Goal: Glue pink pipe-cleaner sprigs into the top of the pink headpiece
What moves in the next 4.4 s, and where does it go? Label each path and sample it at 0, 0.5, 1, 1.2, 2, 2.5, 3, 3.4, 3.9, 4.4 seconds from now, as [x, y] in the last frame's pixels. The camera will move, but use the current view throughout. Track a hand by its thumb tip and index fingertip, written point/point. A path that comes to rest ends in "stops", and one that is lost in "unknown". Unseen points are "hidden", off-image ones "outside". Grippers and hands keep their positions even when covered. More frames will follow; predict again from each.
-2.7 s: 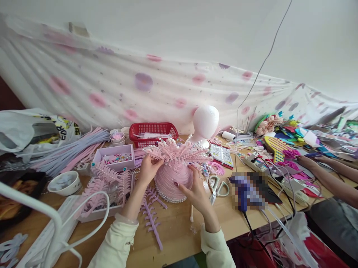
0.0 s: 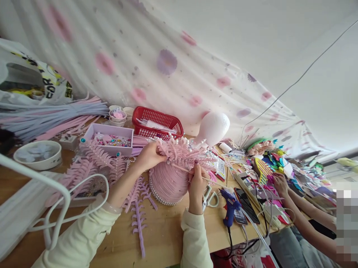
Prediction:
right hand: [196, 161]/[192, 176] [193, 161]/[187, 174] [194, 162]/[191, 176] [195, 164]/[193, 176] [194, 158]/[188, 170] [192, 161]/[190, 174] [193, 162]/[193, 174] [197, 161]/[196, 173] [199, 159]/[192, 176] [203, 161]/[193, 177]

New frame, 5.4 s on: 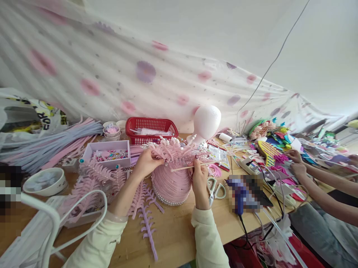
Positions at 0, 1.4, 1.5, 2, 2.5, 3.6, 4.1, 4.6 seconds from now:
pink pipe-cleaner sprig: [163, 152] [155, 156] [154, 156] [157, 155] [158, 153] stops
left hand: [164, 161]/[167, 155] [167, 160]/[162, 155] [164, 159]/[159, 156] [158, 158]/[159, 153] [159, 158]/[157, 161] [156, 154]/[158, 153] [157, 152]/[158, 153] [156, 152]/[160, 151]

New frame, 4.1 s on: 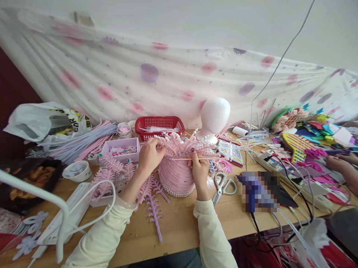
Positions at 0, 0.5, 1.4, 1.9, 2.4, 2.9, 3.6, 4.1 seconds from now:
pink pipe-cleaner sprig: [164, 145] [164, 147] [161, 148] [162, 148] [162, 148] [161, 148] [161, 153] [161, 150]
left hand: [161, 147]/[162, 148] [161, 147]/[164, 146] [157, 152]/[161, 151] [160, 150]/[163, 149] [161, 150]/[164, 149] [155, 154]/[158, 146] [166, 160]/[158, 155] [167, 154]/[160, 152]

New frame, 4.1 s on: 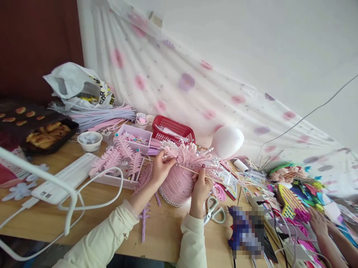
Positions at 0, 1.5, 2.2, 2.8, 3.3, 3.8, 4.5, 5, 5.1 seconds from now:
right hand: [203, 166]/[194, 178] [210, 173]/[199, 182] [209, 171]/[198, 180] [207, 172]/[197, 181] [205, 171]/[196, 182] [205, 172]/[196, 181] [205, 172]/[196, 183] [204, 171]/[194, 181] [202, 170]/[192, 180]

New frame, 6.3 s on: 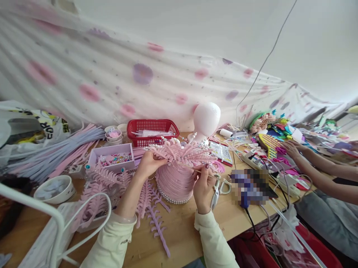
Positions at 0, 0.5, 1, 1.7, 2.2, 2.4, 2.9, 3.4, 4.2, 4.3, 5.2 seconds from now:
thin wooden stick: [204, 173] [199, 178] [199, 178] [202, 190] [203, 185] [206, 183] [203, 187] [214, 184] [213, 181] stops
pink pipe-cleaner sprig: [163, 153] [164, 153] [163, 152] [163, 153] [163, 153] [163, 155] [162, 159] [158, 158] stops
left hand: [169, 160]/[169, 153] [169, 160]/[169, 155] [170, 160]/[169, 155] [171, 161]/[169, 155] [172, 162]/[171, 155] [171, 162]/[171, 152] [169, 169]/[171, 160] [162, 186]/[159, 188] [175, 179]/[169, 166] [176, 179]/[170, 165] [178, 181]/[176, 172]
right hand: [207, 165]/[194, 172] [198, 164]/[186, 179] [196, 164]/[185, 178] [194, 170]/[191, 191] [196, 167]/[191, 186] [203, 168]/[193, 183] [194, 168]/[193, 188] [215, 172]/[203, 182] [210, 170]/[209, 185] [209, 171]/[209, 185] [207, 172]/[207, 186]

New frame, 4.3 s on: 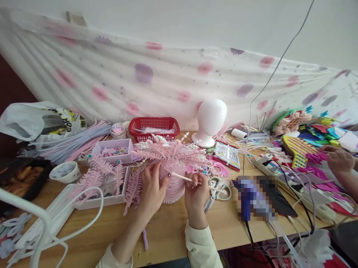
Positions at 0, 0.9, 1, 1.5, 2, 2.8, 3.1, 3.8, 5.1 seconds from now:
thin wooden stick: [197, 182] [195, 183] [195, 183] [197, 184] [195, 215] [175, 195] [175, 195] [175, 195] hidden
pink pipe-cleaner sprig: [133, 188] [133, 188] [133, 188] [133, 188] [133, 188] [132, 190] [150, 197] [161, 199] [168, 201]
left hand: [164, 176]/[161, 162] [166, 178]/[164, 169] [166, 178]/[164, 170] [166, 179]/[166, 176] [127, 208]/[130, 209] [124, 208]/[129, 207] [125, 222]/[132, 218] [150, 211]/[154, 216] [157, 208]/[160, 210]
right hand: [199, 171]/[197, 187] [196, 173]/[196, 188] [196, 173]/[196, 188] [199, 173]/[198, 189] [186, 195]/[197, 212] [160, 199]/[163, 204] [140, 199]/[142, 197] [173, 191]/[171, 194] [160, 204]/[162, 201]

